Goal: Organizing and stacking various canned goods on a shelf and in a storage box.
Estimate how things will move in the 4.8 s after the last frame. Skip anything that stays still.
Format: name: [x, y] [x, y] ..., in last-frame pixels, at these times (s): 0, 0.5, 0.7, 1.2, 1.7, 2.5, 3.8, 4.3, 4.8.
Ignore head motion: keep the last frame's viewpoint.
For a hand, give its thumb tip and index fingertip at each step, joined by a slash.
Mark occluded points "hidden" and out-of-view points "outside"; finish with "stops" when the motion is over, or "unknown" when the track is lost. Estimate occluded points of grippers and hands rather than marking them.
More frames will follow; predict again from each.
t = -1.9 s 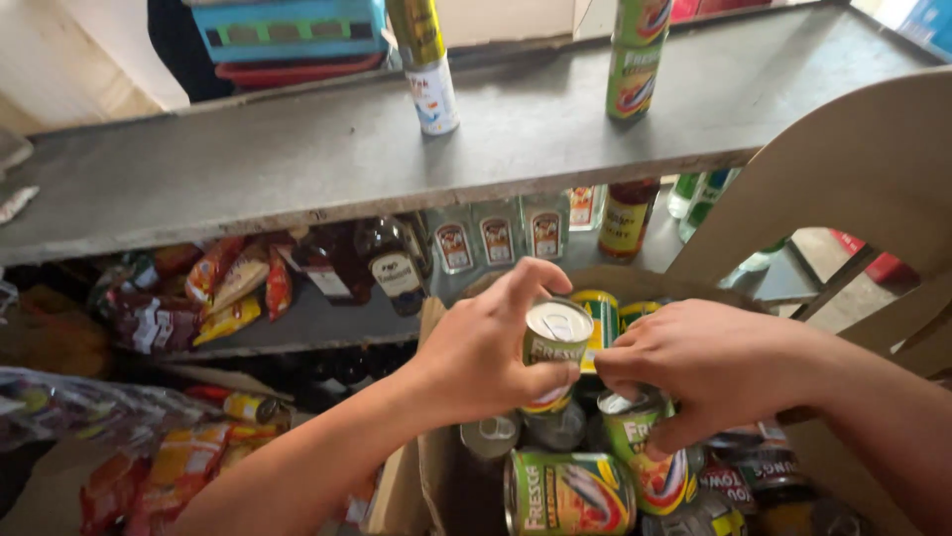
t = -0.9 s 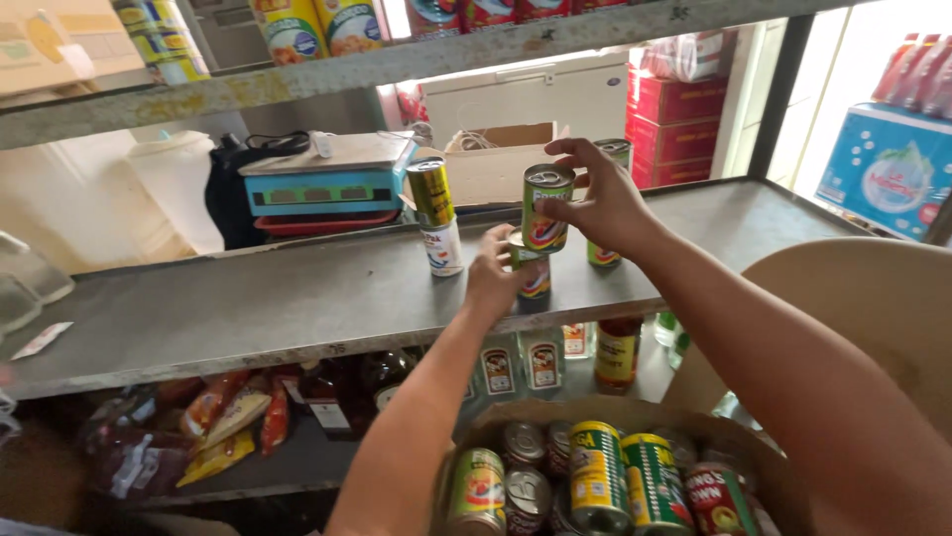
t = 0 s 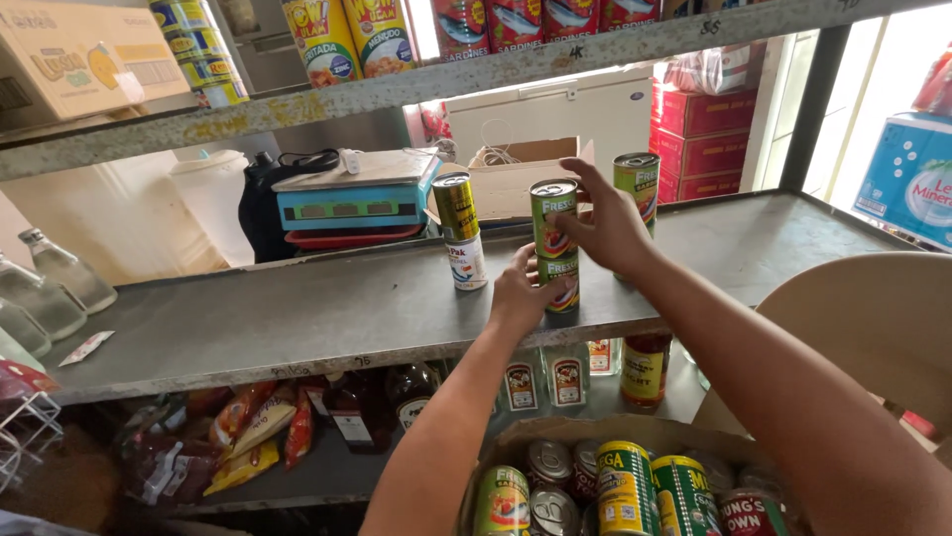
green Fresca sardine can: [559, 281] [569, 277] [573, 269] [581, 250] [584, 239] stops
green Fresca sardine can: [555, 220] [585, 210] [598, 203] [607, 187] [612, 176] [598, 188] stops
green Fresca sardine can: [646, 223] [646, 223] [651, 251] [646, 242] [640, 229] [635, 240] stops
green Fresca sardine can: [503, 503] [503, 503] [503, 503] [503, 503] [503, 503] [503, 503] [505, 511] [552, 492] [550, 295]
green Fresca sardine can: hidden hidden hidden hidden hidden hidden outside [632, 484] [631, 275]
left hand: [571, 282]/[541, 245] [575, 282]/[542, 247] [578, 277]/[545, 245] [584, 257]/[553, 232] [584, 246]/[559, 226] [562, 296]/[552, 285] [511, 527]/[490, 460] [549, 535]/[550, 469] [573, 322]/[540, 281]
right hand: [554, 220]/[564, 164] [633, 267]/[679, 213] [626, 273]/[644, 244] [624, 263]/[640, 247] [608, 253]/[629, 240] [622, 260]/[644, 263] outside [653, 522]/[601, 464] [620, 284]/[626, 268]

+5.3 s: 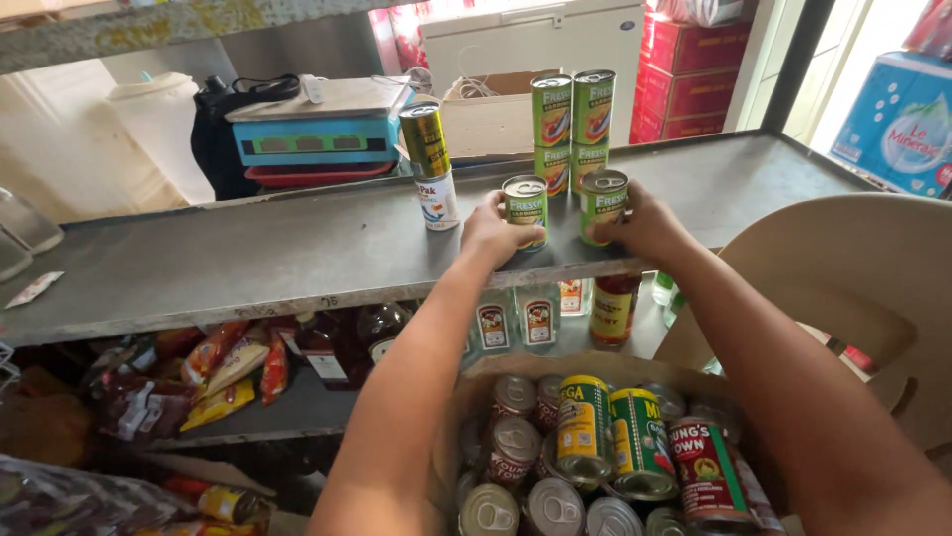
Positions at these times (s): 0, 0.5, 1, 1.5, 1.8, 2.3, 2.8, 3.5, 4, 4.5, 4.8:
green Fresca sardine can: [552, 167] [552, 167] [552, 167] [552, 167] [552, 167] [552, 167] [552, 167] [555, 167] [544, 178] [531, 178] [531, 178]
green Fresca sardine can: [552, 110] [552, 110] [552, 110] [552, 110] [552, 110] [552, 110] [552, 110] [569, 107] [548, 120] [533, 122] [532, 121]
green Fresca sardine can: [525, 213] [547, 220] [547, 227] [548, 219] [564, 213] [593, 199] stops
green Fresca sardine can: [602, 207] [597, 135] [541, 153] [546, 149] [561, 143] [597, 132] stops
left hand: [541, 235]/[511, 197] [544, 249]/[529, 205] [544, 250]/[532, 205] [544, 241]/[517, 211] [560, 233]/[539, 212] [581, 204]/[576, 200] [589, 210]/[575, 200] [563, 187]/[533, 164] [548, 187]/[520, 175] [537, 192]/[505, 180] [538, 193]/[506, 180]
right hand: [590, 230]/[604, 194] [576, 158]/[600, 120] [534, 181]/[553, 131] [544, 218]/[564, 180] [561, 212]/[581, 181] [598, 197]/[623, 159] [599, 196]/[623, 161] [594, 199]/[620, 166] stops

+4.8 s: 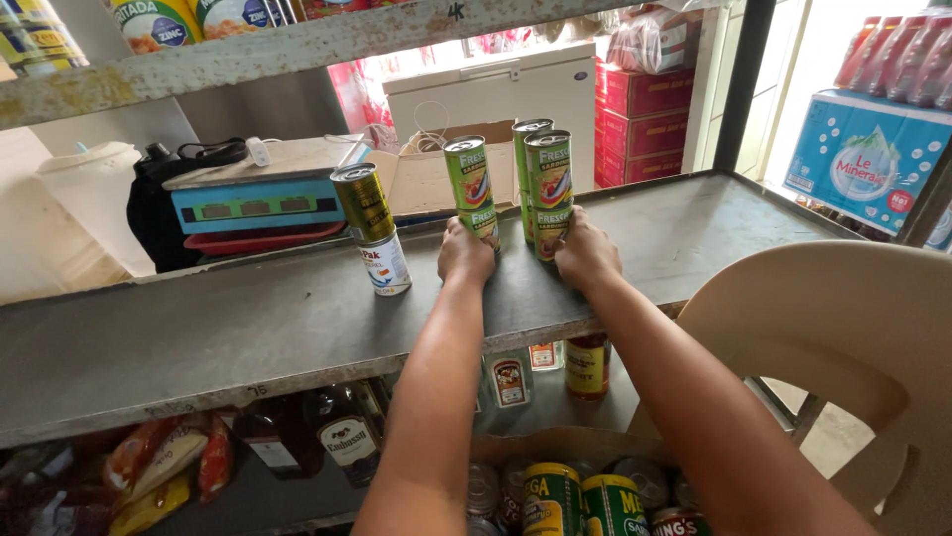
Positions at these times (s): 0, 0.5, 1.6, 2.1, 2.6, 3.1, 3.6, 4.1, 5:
green Fresca sardine can: [480, 226] [479, 226] [478, 227] [500, 235] [527, 242] [532, 246] [532, 251] [526, 238] [526, 238]
green Fresca sardine can: [469, 173] [463, 175] [459, 178] [481, 175] [507, 181] [519, 180] [520, 190] [498, 154] [498, 154]
green Fresca sardine can: [552, 234] [548, 228] [539, 219] [539, 218] hidden hidden hidden hidden hidden
green Fresca sardine can: [549, 170] [546, 167] [536, 162] [533, 156] [521, 130] stops
left hand: [492, 238]/[458, 225] [490, 237]/[457, 224] [496, 237]/[460, 225] [520, 249]/[501, 222] [539, 256]/[520, 234] [547, 255]/[521, 241] [542, 264]/[523, 247] [532, 291]/[528, 284] [529, 366]/[509, 363]
right hand: [554, 242]/[571, 210] [552, 238]/[569, 205] [544, 230]/[561, 202] [551, 226]/[569, 199] [528, 208]/[560, 187] [532, 208]/[567, 188] [536, 205]/[574, 189] [573, 197]/[589, 200] [580, 433]/[570, 403]

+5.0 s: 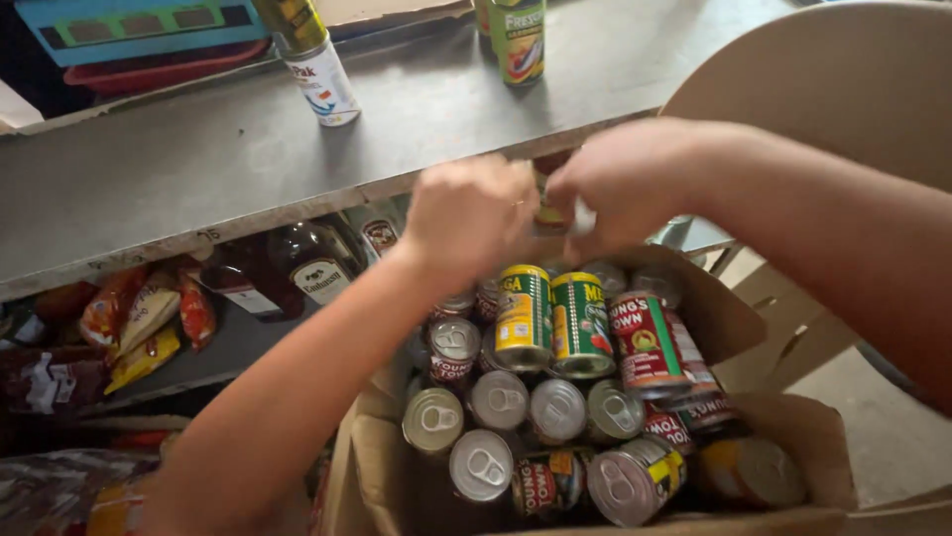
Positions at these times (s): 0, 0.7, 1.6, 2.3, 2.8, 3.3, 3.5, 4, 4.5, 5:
green and yellow Mega sardine can: [522, 316] [517, 312] [397, 90] [429, 98] [432, 93] [443, 95] [445, 84] [463, 38] [472, 18] [481, 9]
green and yellow Mega sardine can: [580, 323] [583, 315] outside outside outside outside outside outside outside outside
left hand: [532, 197]/[510, 196] [540, 321]/[508, 269] [437, 90]/[365, 44] [457, 95]/[415, 73] [459, 95]/[415, 72] [458, 110]/[424, 70] [463, 98]/[429, 69] [477, 49]/[440, 25] [484, 26]/[447, 11] [484, 26]/[451, 11]
right hand: [588, 261]/[577, 233] [597, 334]/[579, 256] [443, 7]/outside [372, 3]/outside [411, 66]/[430, 9] [435, 93]/[462, 90] [455, 91]/[484, 102] [471, 119]/[485, 92] [460, 119]/[466, 96] [471, 126]/[474, 106]

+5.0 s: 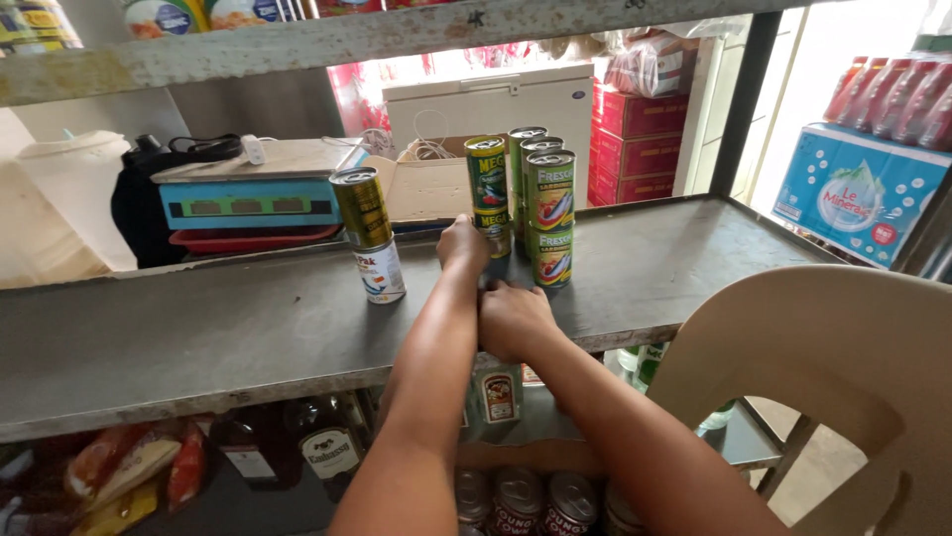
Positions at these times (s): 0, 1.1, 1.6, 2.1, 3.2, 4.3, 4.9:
red Young's Town sardine can: outside outside outside [609, 535] [600, 484] [660, 426] [688, 379]
red Young's Town sardine can: hidden outside outside outside hidden outside [546, 411]
left hand: [495, 244]/[469, 230] outside/[545, 510] outside/[686, 529] outside/[605, 463] outside outside [490, 434]/[535, 402]
right hand: [477, 330]/[482, 311] [520, 413]/[502, 379] [592, 509]/[572, 462] [615, 535]/[559, 485] [598, 512]/[563, 458] [645, 444]/[614, 391] [662, 392]/[648, 344]

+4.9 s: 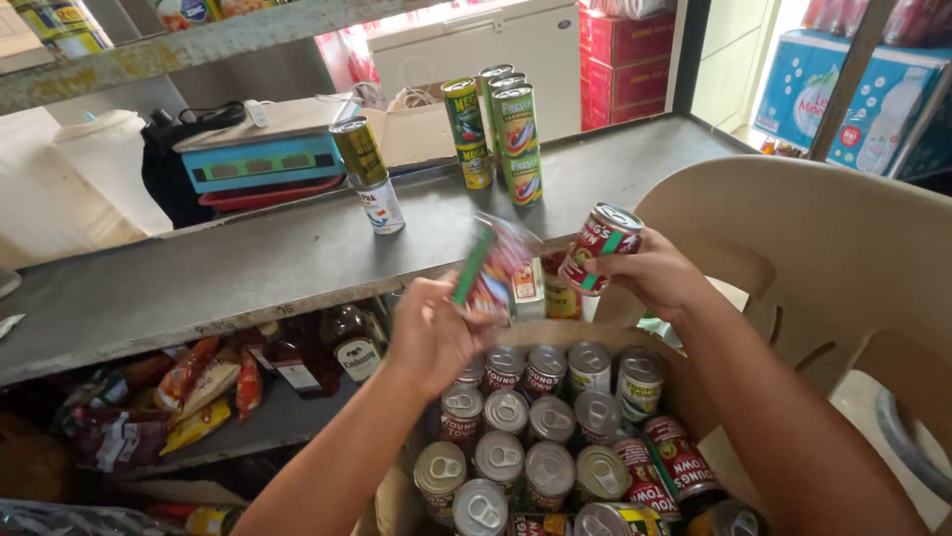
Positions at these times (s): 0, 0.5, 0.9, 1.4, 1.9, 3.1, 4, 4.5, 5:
red Young's Town sardine can: [601, 249] [548, 216] [523, 196] [519, 208] [500, 207] [505, 214] [453, 159] [456, 158] [482, 140]
red Young's Town sardine can: [494, 268] [455, 202] [454, 213] [469, 214] [461, 210] [464, 221] [467, 227] [469, 228] [461, 216]
left hand: [460, 287]/[496, 273] [484, 213]/[448, 192] [488, 228]/[428, 191] [485, 242]/[458, 215] [468, 235]/[454, 198] [479, 238]/[461, 214] [483, 239]/[458, 205] [485, 238]/[459, 205] [481, 230]/[450, 204]
right hand: [591, 265]/[586, 234] [529, 231]/[536, 204] [508, 214]/[522, 180] [512, 239]/[515, 191] [512, 233]/[503, 198] [502, 239]/[503, 201] [459, 183]/[460, 113] [464, 184]/[452, 120] [473, 187]/[478, 152]

